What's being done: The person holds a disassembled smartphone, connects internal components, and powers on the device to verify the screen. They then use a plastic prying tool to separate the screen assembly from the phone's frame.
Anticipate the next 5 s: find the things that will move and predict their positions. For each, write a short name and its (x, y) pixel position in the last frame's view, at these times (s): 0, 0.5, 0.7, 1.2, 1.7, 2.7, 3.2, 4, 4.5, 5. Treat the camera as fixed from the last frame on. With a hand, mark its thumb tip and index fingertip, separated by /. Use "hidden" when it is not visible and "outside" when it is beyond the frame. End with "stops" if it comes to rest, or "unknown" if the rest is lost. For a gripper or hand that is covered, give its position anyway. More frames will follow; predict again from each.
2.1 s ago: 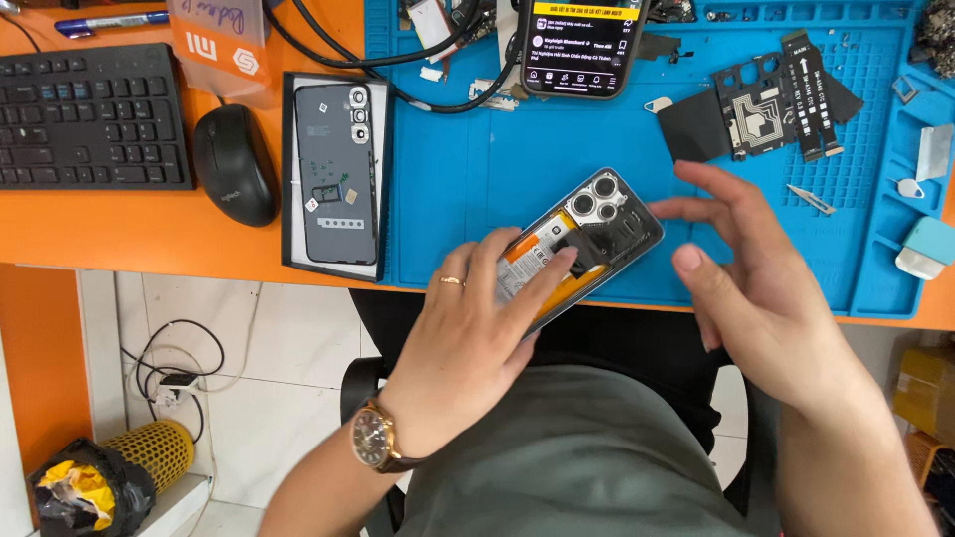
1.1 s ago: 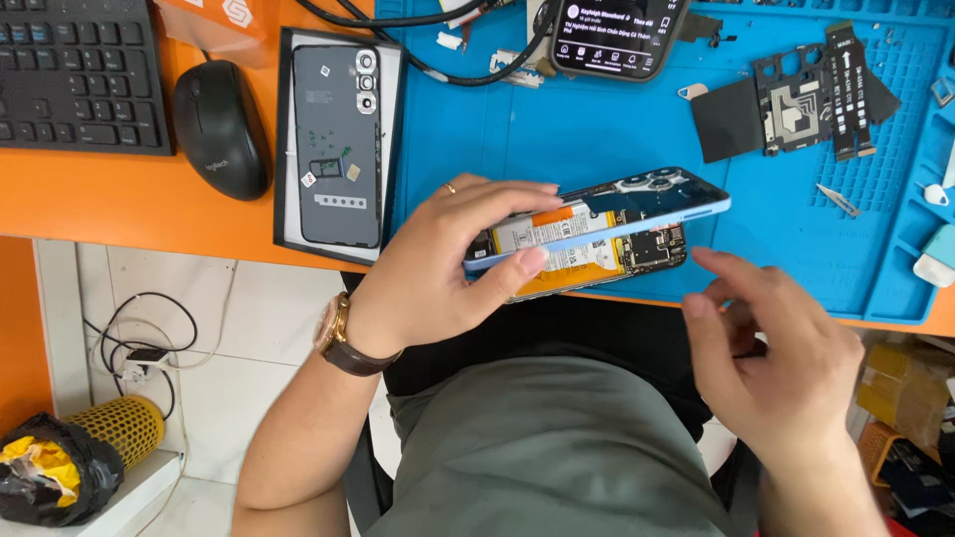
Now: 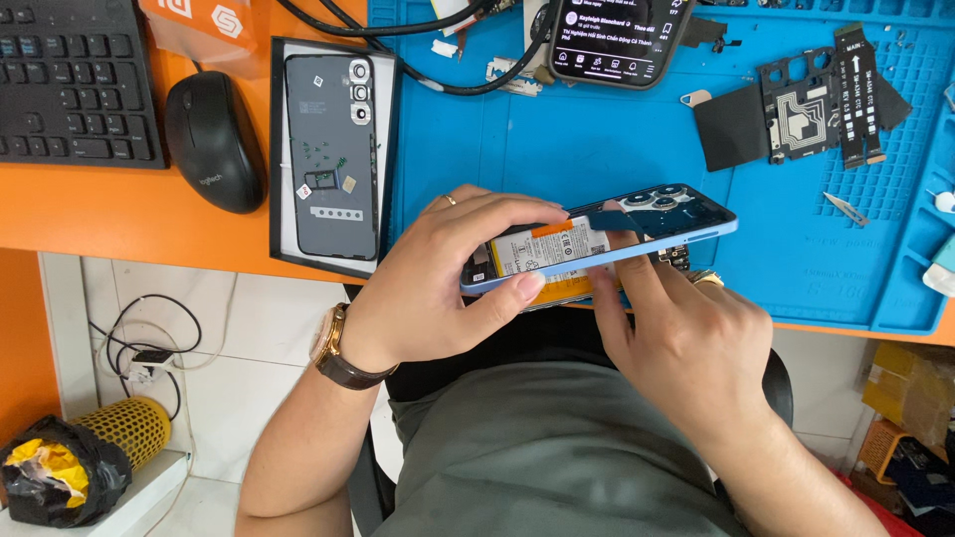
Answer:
phone body with exposed battery: (579, 270) (577, 273) (577, 272) (578, 270) (587, 265) (589, 247) (587, 250) (593, 245) (589, 251) (588, 251)
left hand: (538, 282)/(565, 228) (534, 271)/(562, 224) (534, 268)/(562, 223) (532, 262)/(561, 217) (533, 257)/(561, 212) (543, 268)/(558, 192) (541, 262)/(559, 202) (551, 282)/(565, 217) (546, 281)/(561, 217) (543, 279)/(558, 214)
right hand: (598, 274)/(617, 243) (597, 276)/(626, 252) (597, 274)/(627, 254) (594, 279)/(620, 239) (593, 279)/(619, 245) (601, 272)/(616, 254) (607, 274)/(626, 269) (609, 267)/(635, 278) (614, 279)/(647, 283) (615, 282)/(635, 271)

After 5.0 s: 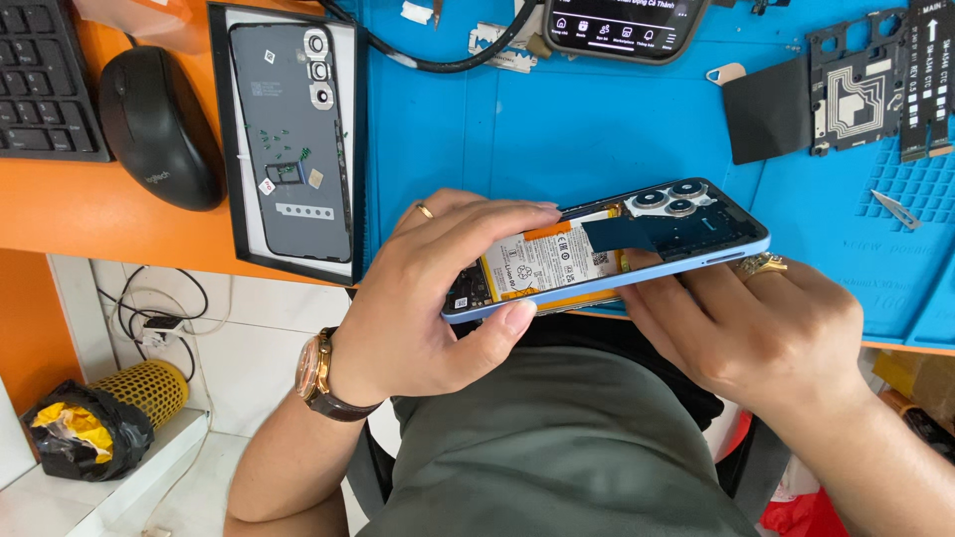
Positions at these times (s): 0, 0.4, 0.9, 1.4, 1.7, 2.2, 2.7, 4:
left hand: (530, 313)/(552, 226) (534, 311)/(560, 229) (529, 310)/(551, 225) (525, 308)/(551, 230) (548, 338)/(557, 251) (544, 341)/(558, 256) (516, 305)/(548, 230) (530, 318)/(552, 239)
right hand: (618, 291)/(642, 279) (621, 285)/(658, 285) (623, 284)/(649, 275) (632, 287)/(666, 289) (629, 290)/(657, 300) (633, 291)/(667, 304) (637, 275)/(651, 257) (641, 279)/(634, 278)

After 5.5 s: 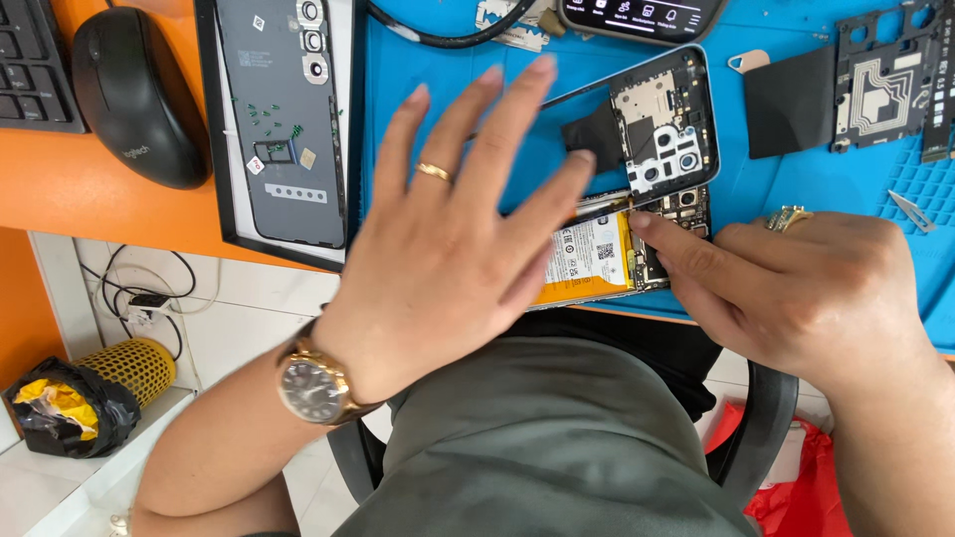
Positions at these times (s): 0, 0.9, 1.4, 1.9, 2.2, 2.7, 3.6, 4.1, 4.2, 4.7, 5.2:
light blue phone frame: (567, 149) (569, 154) (576, 151) (600, 148) (601, 153) (592, 164) (561, 157) stops
left hand: (560, 245)/(589, 170) (625, 258)/(616, 223) (571, 238)/(589, 145) (584, 183)/(591, 185) (587, 194)/(589, 197) (591, 204)/(583, 210) (570, 222)/(551, 186) (618, 299)/(631, 197) (619, 303)/(627, 203) (613, 335)/(636, 199) (627, 343)/(645, 198)
right hand: (669, 275)/(650, 239) (685, 259)/(666, 229) (655, 245)/(654, 194) (653, 215)/(662, 188) (649, 208)/(657, 194) (656, 212)/(665, 192) (634, 238)/(641, 233) (649, 225)/(635, 225) (647, 227)/(635, 226) (649, 237)/(635, 228) (632, 262)/(633, 243)

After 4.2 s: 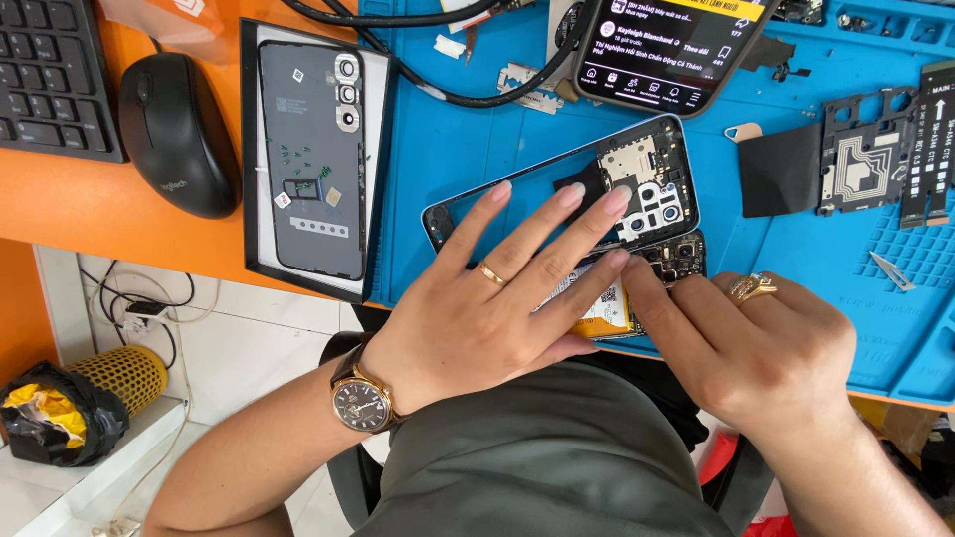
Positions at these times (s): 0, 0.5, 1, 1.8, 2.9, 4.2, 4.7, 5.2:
light blue phone frame: (563, 206) (563, 206) (563, 206) (563, 206) (563, 206) (579, 204) (583, 211) (615, 262)
left hand: (616, 344)/(626, 255) (609, 372)/(634, 251) (622, 381)/(643, 250) (587, 385)/(663, 259) (587, 377)/(680, 264) (547, 279)/(528, 165) (545, 288)/(510, 190) (556, 312)/(545, 276)
right hand: (644, 276)/(632, 274) (646, 284)/(633, 275) (629, 307)/(630, 289) (638, 305)/(637, 285) (643, 306)/(647, 281) stops

